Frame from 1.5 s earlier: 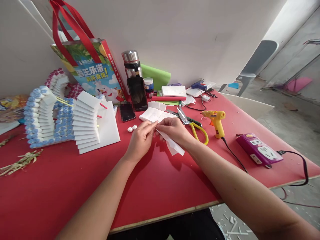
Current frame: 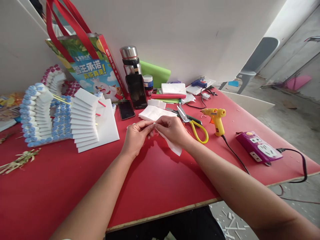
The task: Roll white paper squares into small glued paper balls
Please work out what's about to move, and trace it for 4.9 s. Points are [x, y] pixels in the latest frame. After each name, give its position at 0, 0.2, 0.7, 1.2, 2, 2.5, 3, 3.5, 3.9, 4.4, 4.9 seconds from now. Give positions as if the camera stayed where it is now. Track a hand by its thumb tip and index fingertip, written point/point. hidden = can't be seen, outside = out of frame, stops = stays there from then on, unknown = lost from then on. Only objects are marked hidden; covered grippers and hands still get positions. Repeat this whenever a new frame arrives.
white tissue paper square: [170, 142] [167, 142] [168, 140] [168, 144] [168, 144] [168, 140] [156, 124] [167, 135] [168, 138] [166, 144] [164, 141]

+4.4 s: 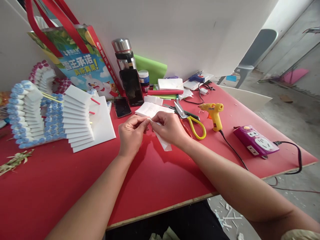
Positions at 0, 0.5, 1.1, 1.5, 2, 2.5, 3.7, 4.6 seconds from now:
white tissue paper square: [162, 141] [161, 138] [165, 135] [165, 134] [165, 134] [166, 133] [163, 127] [155, 122]
left hand: [150, 120]/[151, 120] [150, 122]/[154, 115] [153, 123]/[158, 116] [153, 121]/[151, 115] [152, 124]/[153, 120] [153, 123]/[152, 121] [150, 119]/[151, 117] [150, 121]/[150, 118]
right hand: [153, 124]/[154, 127] [152, 120]/[153, 124] [154, 120]/[155, 121] [154, 122]/[152, 123] [154, 124]/[150, 124] [153, 123]/[157, 123] [158, 110]/[153, 121] [151, 121]/[155, 123]

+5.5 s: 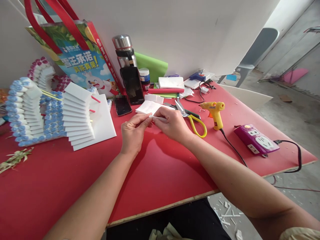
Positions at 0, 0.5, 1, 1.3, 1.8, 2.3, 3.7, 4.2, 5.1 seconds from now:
white tissue paper square: [153, 118] [160, 132] [163, 128] [163, 128] [162, 123] [164, 127] [156, 124] [156, 123] [160, 123]
right hand: [156, 120]/[158, 123] [152, 119]/[154, 124] [155, 120]/[155, 124] [153, 119]/[156, 123] [160, 103]/[154, 118] [154, 116]/[155, 124] [154, 120]/[154, 126] [157, 123]/[157, 128] [164, 101]/[153, 118]

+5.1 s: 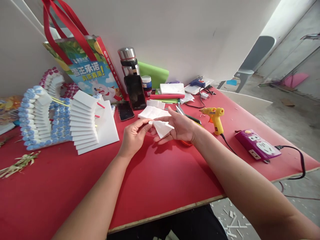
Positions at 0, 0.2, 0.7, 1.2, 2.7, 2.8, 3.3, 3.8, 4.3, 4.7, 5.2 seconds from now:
white tissue paper square: [162, 128] [162, 128] [159, 126] [154, 124] [154, 125] [155, 124] [162, 127] [158, 126] [155, 125] stops
right hand: [165, 107]/[155, 124] [160, 114]/[153, 125] [155, 125]/[155, 129] [159, 130]/[159, 132] [159, 127]/[158, 132] [158, 125]/[159, 131] [160, 119]/[156, 125] [157, 123]/[159, 129] [156, 125]/[160, 130] [159, 127]/[159, 129] [158, 126]/[158, 130]

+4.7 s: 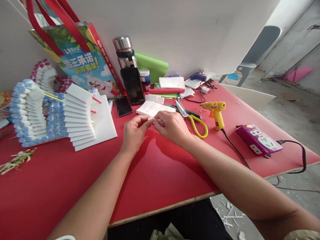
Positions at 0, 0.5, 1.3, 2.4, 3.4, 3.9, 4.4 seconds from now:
right hand: [158, 122]/[157, 125] [156, 122]/[156, 125] [158, 123]/[156, 126] [156, 118]/[156, 119] [158, 121]/[159, 123] [154, 122]/[156, 121] [163, 103]/[167, 112]

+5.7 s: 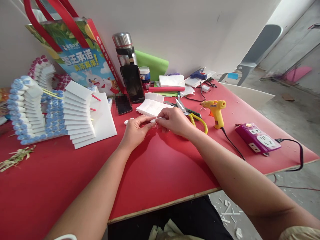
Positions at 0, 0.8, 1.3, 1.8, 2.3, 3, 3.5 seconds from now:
left hand: [157, 122]/[157, 118] [155, 121]/[154, 118] [150, 122]/[153, 120] [152, 121]/[154, 119] stops
right hand: [159, 121]/[160, 124] [153, 121]/[156, 123] [157, 107]/[159, 115] [157, 117]/[157, 117] [158, 119]/[157, 120] [158, 121]/[154, 114] [159, 119]/[160, 120]

